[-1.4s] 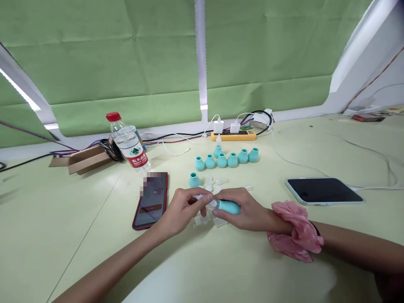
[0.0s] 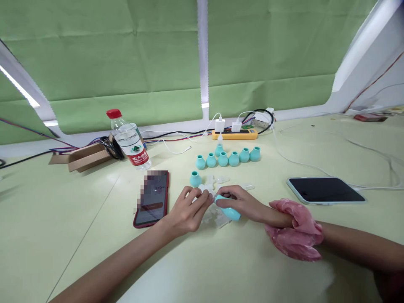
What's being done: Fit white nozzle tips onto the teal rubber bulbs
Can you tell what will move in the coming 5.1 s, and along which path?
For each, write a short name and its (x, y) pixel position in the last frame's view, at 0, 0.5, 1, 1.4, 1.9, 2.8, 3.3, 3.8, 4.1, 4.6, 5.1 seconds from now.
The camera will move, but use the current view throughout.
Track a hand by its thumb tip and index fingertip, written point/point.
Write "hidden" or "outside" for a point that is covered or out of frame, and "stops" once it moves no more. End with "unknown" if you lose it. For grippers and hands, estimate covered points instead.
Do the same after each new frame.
teal rubber bulb: (229, 209) (228, 211) (232, 206) (231, 211) (232, 209) (228, 212) (239, 233) (244, 167) (241, 166) (236, 159) (236, 159)
translucent white nozzle tip: (212, 199) (213, 202) (214, 197) (214, 203) (213, 200) (208, 211) (215, 233) hidden hidden hidden hidden
left hand: (209, 202)/(213, 201) (208, 205)/(211, 204) (209, 198)/(212, 194) (206, 203)/(209, 207) (207, 202)/(212, 206) (212, 204)/(209, 208) (213, 208)/(205, 234) (211, 206)/(212, 193) (196, 224)/(202, 201) (180, 209)/(188, 187) (152, 192)/(160, 185)
right hand: (217, 202)/(220, 206) (219, 208)/(224, 212) (219, 199)/(225, 205) (220, 208)/(224, 213) (219, 204)/(219, 209) (220, 220)/(217, 215) (236, 252)/(228, 245) (241, 165)/(240, 162) (242, 166)/(240, 154) (210, 209)/(202, 187) (217, 203)/(208, 189)

